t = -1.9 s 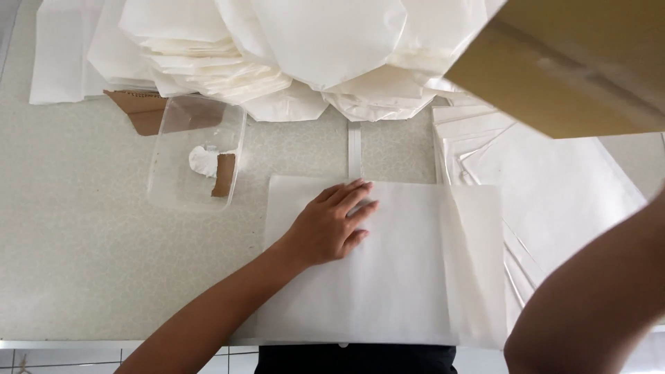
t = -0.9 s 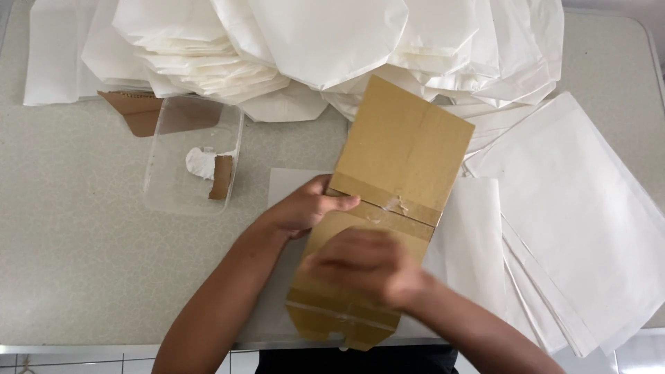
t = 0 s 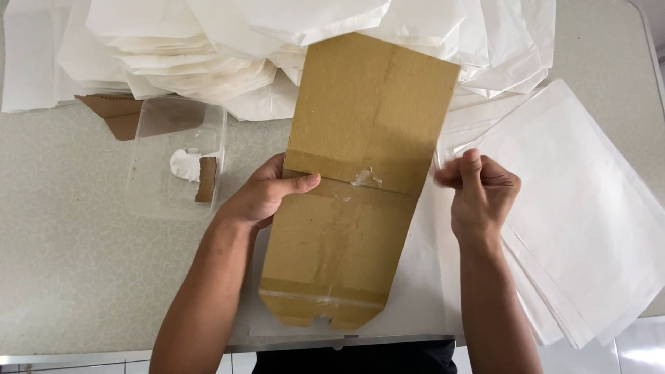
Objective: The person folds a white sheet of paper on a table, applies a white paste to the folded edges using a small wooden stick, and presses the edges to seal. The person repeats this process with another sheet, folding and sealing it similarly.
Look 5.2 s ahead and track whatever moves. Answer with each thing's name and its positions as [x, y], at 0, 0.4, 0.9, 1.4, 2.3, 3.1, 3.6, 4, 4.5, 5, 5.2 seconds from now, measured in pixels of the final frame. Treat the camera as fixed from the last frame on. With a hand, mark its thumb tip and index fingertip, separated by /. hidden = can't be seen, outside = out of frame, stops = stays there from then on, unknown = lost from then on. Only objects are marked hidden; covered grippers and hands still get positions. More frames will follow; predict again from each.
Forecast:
tan cardboard template: [355, 187] [390, 188] [365, 191] [365, 187] [359, 191] [354, 178] stops
white paper sheet: [421, 265] [421, 265] [421, 265] [421, 265] [431, 261] [376, 277] [363, 274] [381, 231] stops
small brown cardboard spreader: [206, 179] [206, 179] [206, 179] [206, 179] [206, 179] [206, 179] [206, 179] [206, 179] [201, 186] [179, 173] [185, 174]
left hand: [318, 179]/[327, 162] [298, 173]/[342, 170] [303, 233]/[312, 197] [302, 238]/[300, 202] [340, 270]/[337, 203] [342, 263]/[336, 189] [349, 224]/[355, 206] [365, 225]/[365, 205] [364, 218]/[364, 200] stops
right hand: [468, 147]/[450, 165] [452, 157]/[444, 141] [406, 162]/[417, 138] [412, 142]/[419, 129] [429, 196]/[436, 184] [363, 246]/[360, 220] [356, 224]/[359, 222] [217, 187]/[223, 160] [214, 188]/[223, 165] [183, 170]/[184, 164] [197, 173]/[188, 162]

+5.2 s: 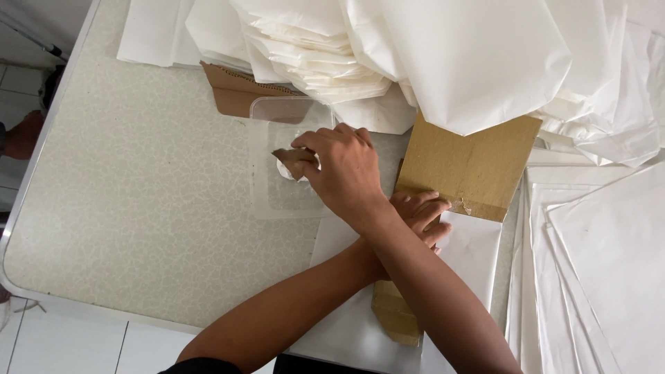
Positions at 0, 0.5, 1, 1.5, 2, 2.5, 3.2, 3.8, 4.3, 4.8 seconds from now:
white paper sheet: [468, 265] [468, 265] [468, 265] [468, 265] [468, 265] [468, 306] [459, 303] stops
small brown cardboard spreader: [293, 160] [423, 159] [484, 238] [467, 234] [468, 231] [476, 220] [467, 239] [462, 222] [463, 239] [487, 246]
left hand: [441, 245]/[445, 228] [438, 248]/[431, 243] [436, 241]/[439, 228] [435, 241]/[429, 227] [437, 237]/[436, 224] [440, 241]/[441, 216] [441, 274]/[448, 215] [441, 274]/[447, 216] stops
right hand: [304, 162]/[300, 150] [423, 165]/[440, 162] [477, 241]/[482, 226] [461, 234]/[458, 218] [452, 237]/[447, 224] [468, 219]/[468, 202] [455, 242]/[456, 226] [458, 219]/[458, 203] [456, 237]/[452, 223] [475, 244]/[477, 230]

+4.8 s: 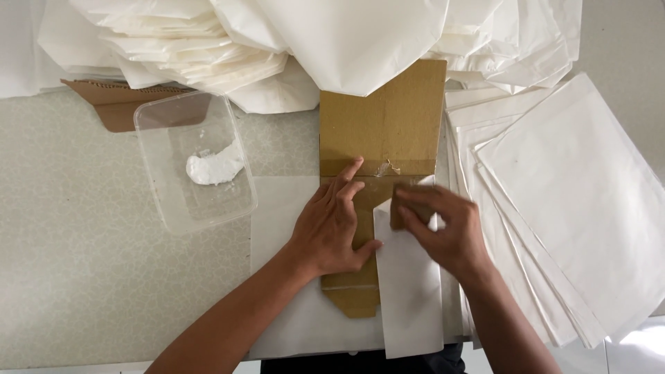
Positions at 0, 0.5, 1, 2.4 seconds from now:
small brown cardboard spreader: [402, 207] [393, 225] [380, 196] [384, 215]
left hand: [377, 242]/[364, 190] [368, 239]/[365, 193] [344, 187]/[359, 158] [370, 185]/[375, 149]
right hand: [396, 206]/[394, 192] [389, 225]/[383, 216] [374, 196]/[369, 182] [381, 215]/[373, 203]

